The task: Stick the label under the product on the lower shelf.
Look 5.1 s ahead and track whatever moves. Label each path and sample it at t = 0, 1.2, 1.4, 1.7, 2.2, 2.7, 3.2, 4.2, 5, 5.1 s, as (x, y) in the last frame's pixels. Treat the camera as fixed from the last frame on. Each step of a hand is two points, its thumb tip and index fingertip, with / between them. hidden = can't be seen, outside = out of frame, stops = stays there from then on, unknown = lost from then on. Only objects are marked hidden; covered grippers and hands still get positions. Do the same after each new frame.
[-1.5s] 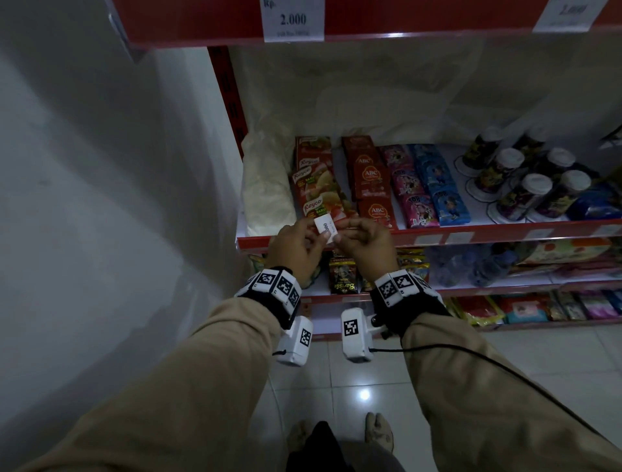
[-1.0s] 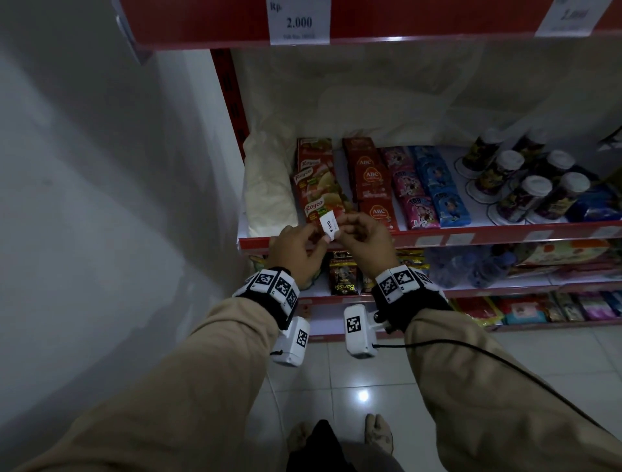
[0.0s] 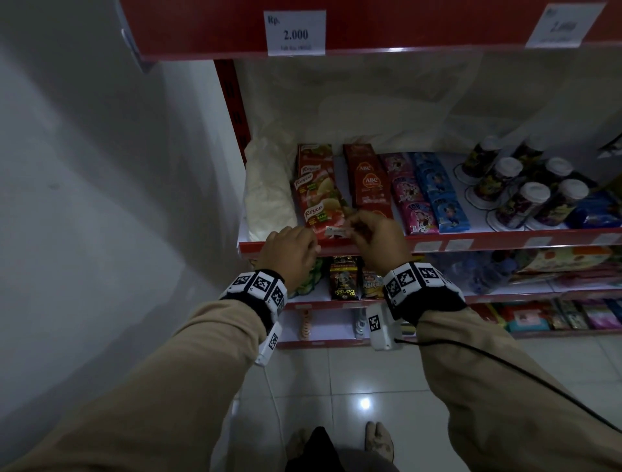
small white price label: (336, 233) (330, 246) (329, 252) stops
left hand: (316, 244)/(310, 244) (315, 250)/(313, 246) (315, 251)/(313, 246) (315, 249)/(310, 245) (285, 266)/(284, 247) (258, 274)/(268, 246) (260, 279)/(271, 251) (268, 250)/(267, 247) stops
right hand: (351, 232)/(345, 226) (346, 249)/(342, 245) (347, 250)/(343, 244) (350, 251)/(344, 242) (336, 258)/(327, 243) (303, 265)/(294, 250) (298, 262)/(289, 243) (285, 247)/(282, 237) (286, 252)/(285, 244) (292, 257)/(289, 248)

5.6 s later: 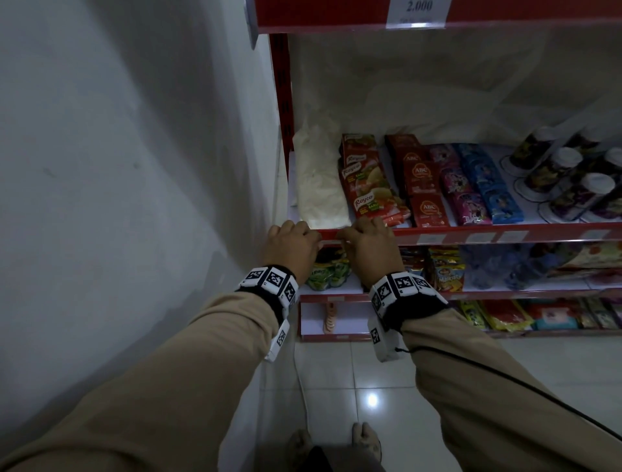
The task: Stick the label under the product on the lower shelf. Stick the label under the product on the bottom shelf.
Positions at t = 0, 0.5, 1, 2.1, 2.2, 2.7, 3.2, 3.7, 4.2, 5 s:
left hand: (319, 240)/(314, 236) (313, 245)/(315, 232) (318, 242)/(313, 236) (297, 237)/(299, 232) (295, 236)/(296, 232) (314, 276)/(311, 263) (342, 322)/(336, 311) (327, 320)/(325, 302) (330, 314)/(324, 297) (327, 312)/(328, 301)
right hand: (348, 243)/(343, 235) (352, 246)/(342, 235) (346, 242)/(341, 236) (357, 238)/(356, 233) (358, 238)/(356, 233) (376, 283)/(373, 275) (380, 324)/(375, 310) (355, 322)/(356, 307) (344, 307)/(353, 300) (342, 305)/(349, 298)

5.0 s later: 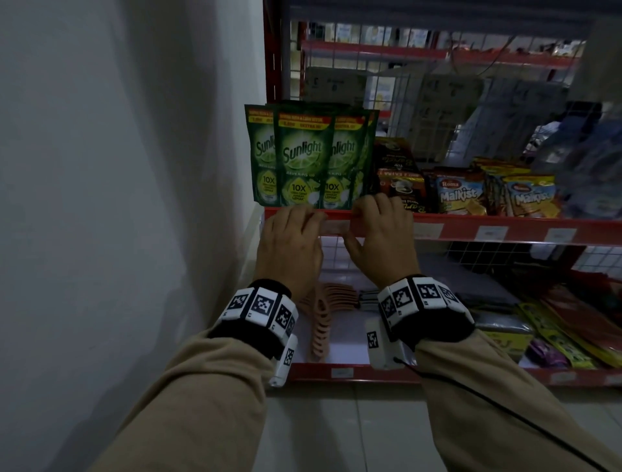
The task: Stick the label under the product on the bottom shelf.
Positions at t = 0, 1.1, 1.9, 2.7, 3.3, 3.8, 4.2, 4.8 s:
small white price label: (334, 228) (334, 210) (321, 210) (322, 226) stops
small white price label: (428, 231) (428, 231) (428, 231) (428, 231) (428, 231) (428, 231) (415, 231) (416, 207)
left hand: (316, 246)/(320, 216) (322, 217)/(316, 214) (308, 218)/(305, 200) (305, 220)/(301, 217) (302, 223)/(300, 210) (368, 248)/(371, 213) (393, 246)/(393, 216) (408, 221)/(393, 210)
right hand: (346, 228)/(359, 215) (339, 207)/(341, 199) (332, 205)/(331, 204) (334, 222)/(332, 214) (348, 227)/(345, 213) (424, 230)/(422, 215) (426, 231)/(420, 219) (428, 211)/(433, 195)

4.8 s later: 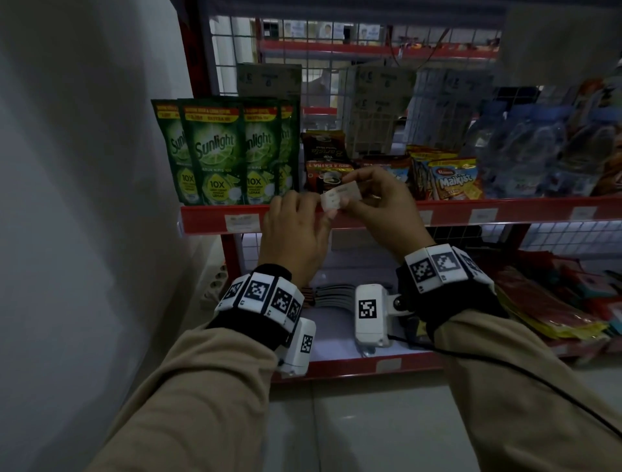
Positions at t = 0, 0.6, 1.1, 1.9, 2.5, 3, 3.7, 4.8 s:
small white price label: (341, 197) (348, 203) (344, 217) (341, 220) stops
left hand: (327, 210)/(315, 201) (329, 215)/(316, 211) (325, 218)/(318, 213) (315, 216)/(317, 209) (302, 239)/(318, 204) (328, 295)/(343, 261) (340, 385)/(347, 355) (357, 393)/(361, 368)
right hand: (344, 199)/(348, 182) (362, 193)/(354, 194) (359, 213)/(355, 207) (368, 219)/(361, 206) (378, 233)/(369, 205) (383, 273)/(380, 252) (389, 378)/(383, 367) (393, 380)/(389, 361)

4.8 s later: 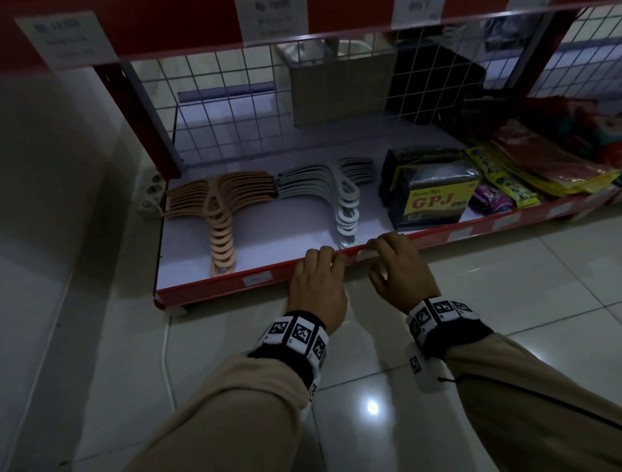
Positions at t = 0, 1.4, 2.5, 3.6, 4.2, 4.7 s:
small white price label: (366, 255) (346, 256) (338, 261) (356, 255) (357, 260) (358, 260)
left hand: (335, 288)/(339, 262) (339, 256)/(334, 250) (332, 264)/(329, 264) (339, 264)/(339, 252) (336, 268)/(337, 261) (330, 275)/(338, 258)
right hand: (376, 269)/(371, 249) (355, 250)/(356, 246) (354, 251)/(350, 248) (376, 255)/(371, 249) (378, 258)/(374, 252) (386, 257)/(376, 250)

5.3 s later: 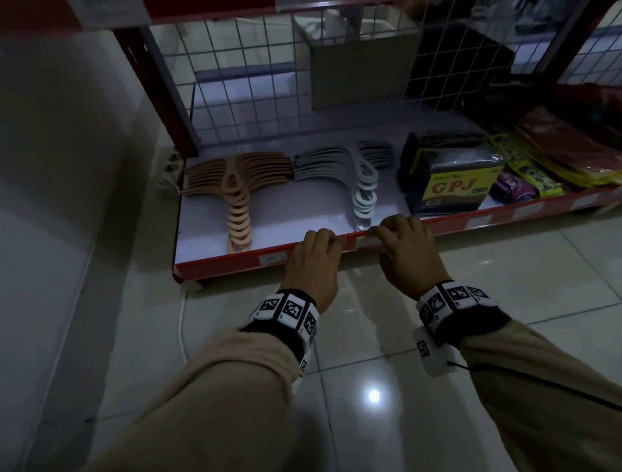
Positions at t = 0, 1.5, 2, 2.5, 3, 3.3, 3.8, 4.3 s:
small white price label: (273, 258) (273, 258) (277, 258) (271, 248) (269, 254) (251, 251) (246, 263) (247, 265)
left hand: (322, 267)/(340, 240) (252, 287)/(258, 255) (253, 272)/(254, 252) (259, 259)/(255, 253) (252, 269)/(248, 257) (229, 269)/(226, 259) (221, 264)/(225, 257) (223, 268)/(223, 263)
right hand: (388, 257)/(375, 236) (290, 272)/(282, 257) (290, 255)/(285, 250) (271, 265)/(276, 249) (275, 247)/(269, 244) (260, 247)/(255, 246) (253, 258)/(250, 253) (259, 261)/(257, 256)

